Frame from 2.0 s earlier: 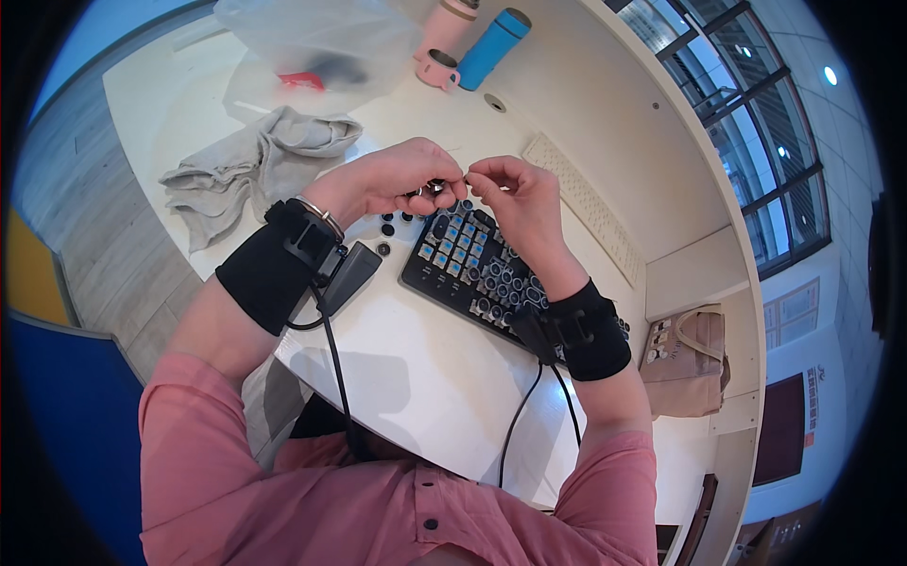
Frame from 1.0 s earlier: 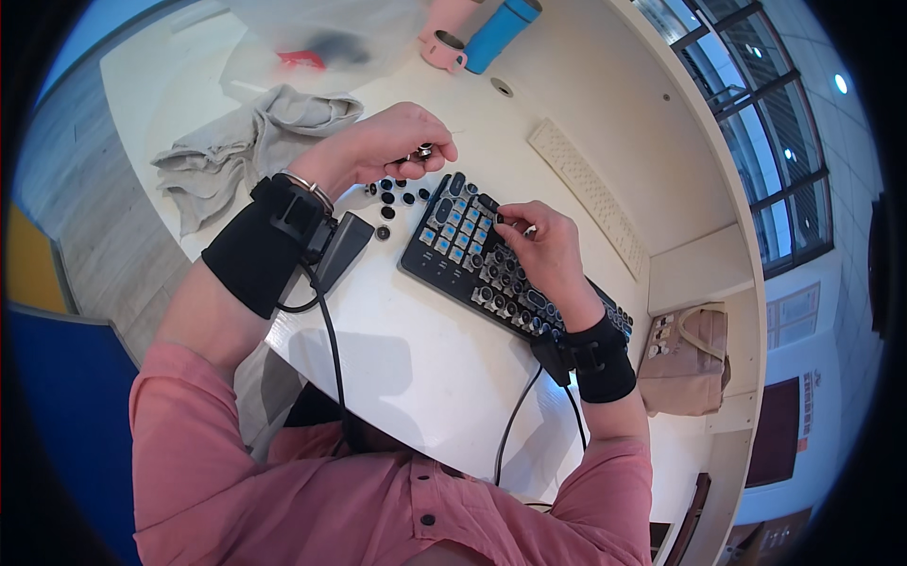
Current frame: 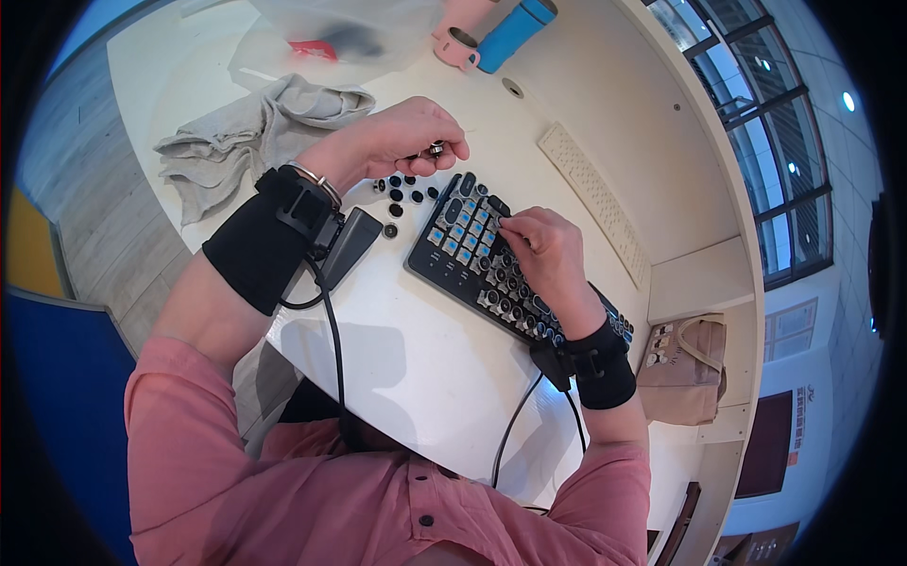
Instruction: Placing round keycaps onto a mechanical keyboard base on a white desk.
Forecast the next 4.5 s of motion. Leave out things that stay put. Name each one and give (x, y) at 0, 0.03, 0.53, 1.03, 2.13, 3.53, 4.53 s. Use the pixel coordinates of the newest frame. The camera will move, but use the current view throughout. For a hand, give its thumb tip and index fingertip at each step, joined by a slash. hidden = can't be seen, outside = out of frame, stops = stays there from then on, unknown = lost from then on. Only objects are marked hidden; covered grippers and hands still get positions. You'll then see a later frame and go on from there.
handful of round keycaps: (432, 150) (432, 150) (432, 150) (442, 185) (462, 178) (452, 159) (450, 158)
round black keycap: hidden hidden hidden (465, 180) (491, 174) (490, 211) (488, 212)
left hand: (461, 138)/(457, 154) (461, 138)/(457, 154) (460, 139)/(458, 155) (492, 130)/(493, 185) (508, 151)/(485, 185) (485, 139)/(478, 157) (482, 139)/(475, 155)
right hand: (508, 229)/(507, 222) (509, 229)/(507, 221) (510, 232)/(505, 226) (472, 182)/(471, 170) (496, 175)/(496, 167) (495, 219)/(493, 207) (492, 215)/(486, 206)

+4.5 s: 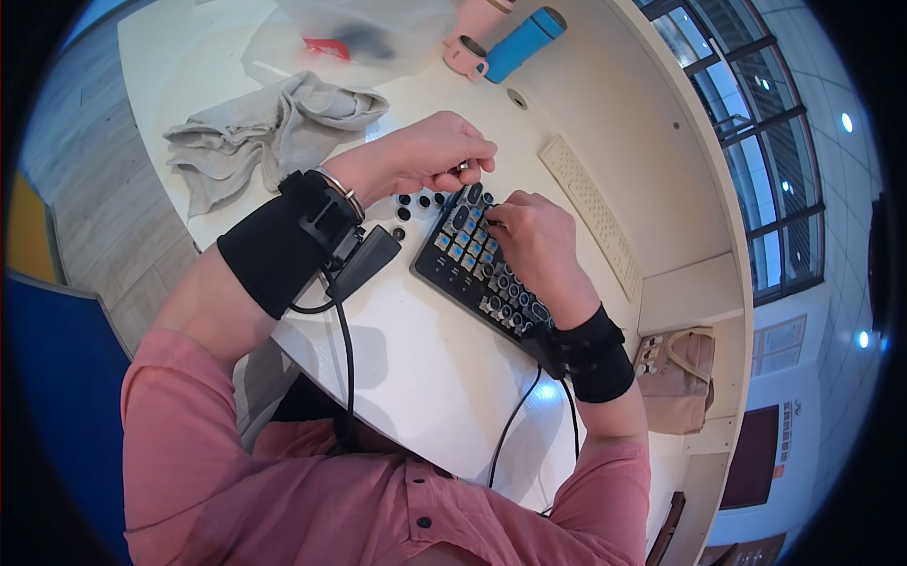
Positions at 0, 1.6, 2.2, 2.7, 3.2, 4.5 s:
handful of round keycaps: (459, 167) (441, 163) (442, 166) (440, 166) (439, 165) hidden
left hand: (491, 150)/(483, 165) (472, 115)/(481, 146) (477, 124)/(482, 152) unknown
right hand: (495, 224)/(490, 215) (487, 215)/(490, 205) (487, 216)/(486, 208) (488, 215)/(484, 209) (488, 216)/(487, 214) (472, 181)/(475, 163)

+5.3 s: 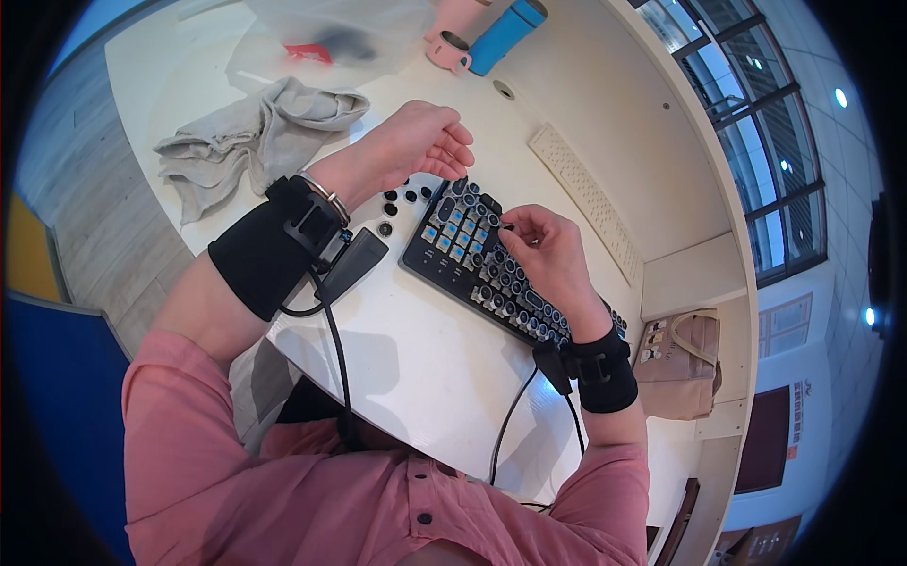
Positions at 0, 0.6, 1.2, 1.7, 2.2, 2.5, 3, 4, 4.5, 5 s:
round black keycap: (506, 228) (490, 233) (490, 236) (487, 235) (484, 237) (492, 233) hidden hidden hidden hidden
round black keycap: (425, 192) (425, 192) (425, 192) (425, 192) (425, 192) (425, 192) (425, 192) (484, 218) (477, 224) (476, 225)
left hand: (458, 116)/(466, 139) (459, 122)/(467, 141) (460, 124)/(469, 144) (468, 127)/(469, 147) (466, 128)/(467, 146) (466, 126)/(467, 144) (423, 116)/(417, 134) (418, 133)/(407, 141) stops
right hand: (501, 231)/(506, 221) (499, 235)/(499, 227) (498, 239)/(499, 236) (500, 242)/(497, 235) (490, 251)/(495, 244) (502, 241)/(499, 231) (438, 179)/(438, 163) (488, 220)/(497, 212) (486, 225)/(489, 222) (484, 230)/(486, 226)

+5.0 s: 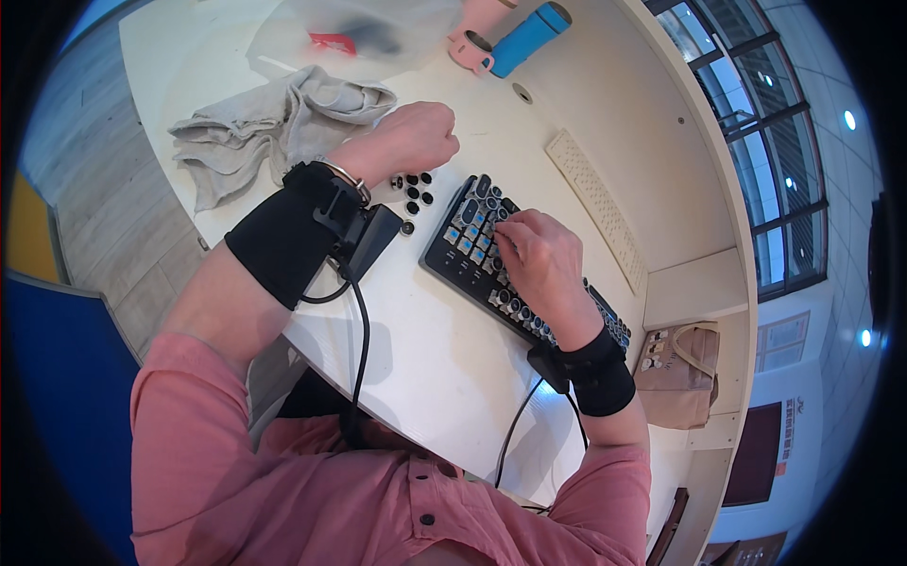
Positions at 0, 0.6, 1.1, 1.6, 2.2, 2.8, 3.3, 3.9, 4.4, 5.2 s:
round black keycap: hidden hidden hidden hidden hidden hidden (435, 171) (504, 191) (499, 213) (487, 217)
left hand: (443, 137)/(433, 144) (445, 141)/(433, 145) (444, 140)/(434, 144) (444, 140)/(433, 144) (443, 140)/(433, 142) (438, 135)/(428, 137) (438, 127)/(424, 131) (429, 127)/(424, 124) (430, 129)/(420, 130) (434, 131)/(426, 132)
right hand: (503, 233)/(506, 230) (508, 232)/(505, 226) (509, 244)/(503, 232) (508, 235)/(504, 227) (507, 236)/(506, 231) (526, 213)/(524, 202) (444, 189)/(444, 181) (515, 193)/(506, 179) (504, 220)/(506, 197) (494, 224)/(495, 209)

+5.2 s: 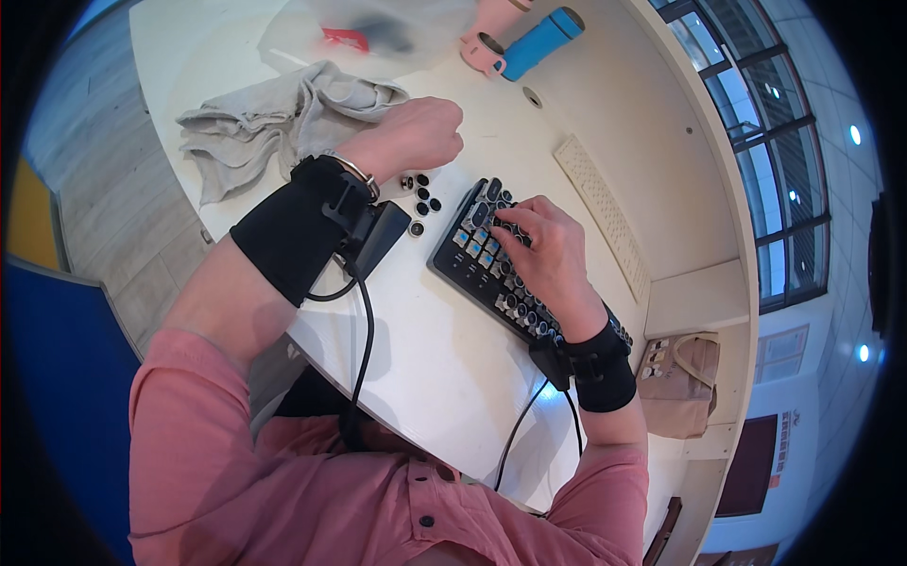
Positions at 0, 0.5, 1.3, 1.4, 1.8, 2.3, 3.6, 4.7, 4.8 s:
right hand: (503, 228)/(505, 214) (503, 228)/(502, 212) (508, 237)/(504, 221) (507, 237)/(504, 225) (503, 227)/(503, 225) (507, 233)/(509, 232) (512, 231)/(511, 226) (500, 235)/(500, 230) (499, 230)/(502, 227)

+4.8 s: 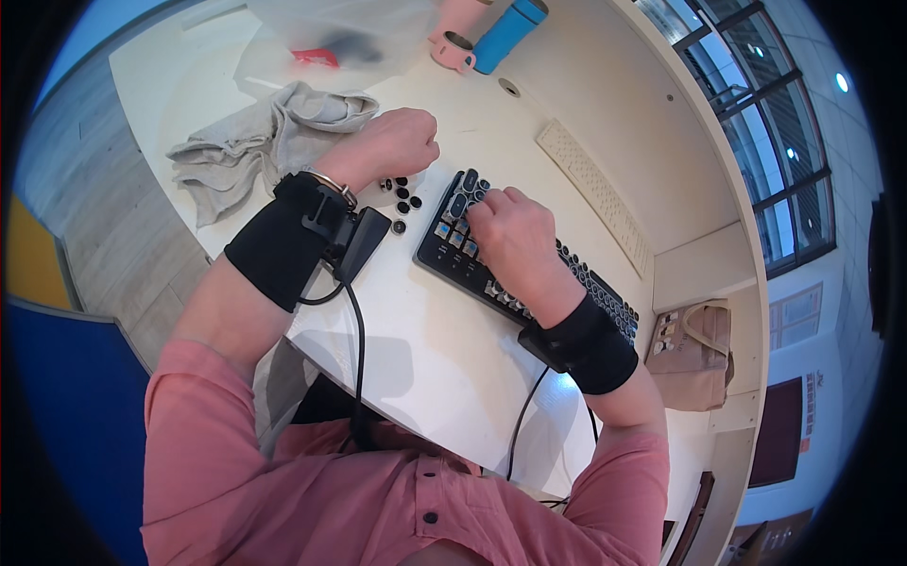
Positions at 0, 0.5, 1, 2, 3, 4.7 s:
round black keycap: (415, 202) (415, 202) (415, 202) (416, 201) (488, 189) (446, 190)
left hand: (427, 142)/(416, 146) (426, 142)/(416, 145) (448, 166)/(441, 177) (454, 176)/(444, 185) (484, 172)/(473, 172) (434, 188)/(449, 182)
right hand: (482, 219)/(485, 216) (486, 213)/(483, 201) (477, 213)/(485, 207) (492, 217)/(489, 205) (492, 201)/(495, 192) (659, 404)/(659, 392)

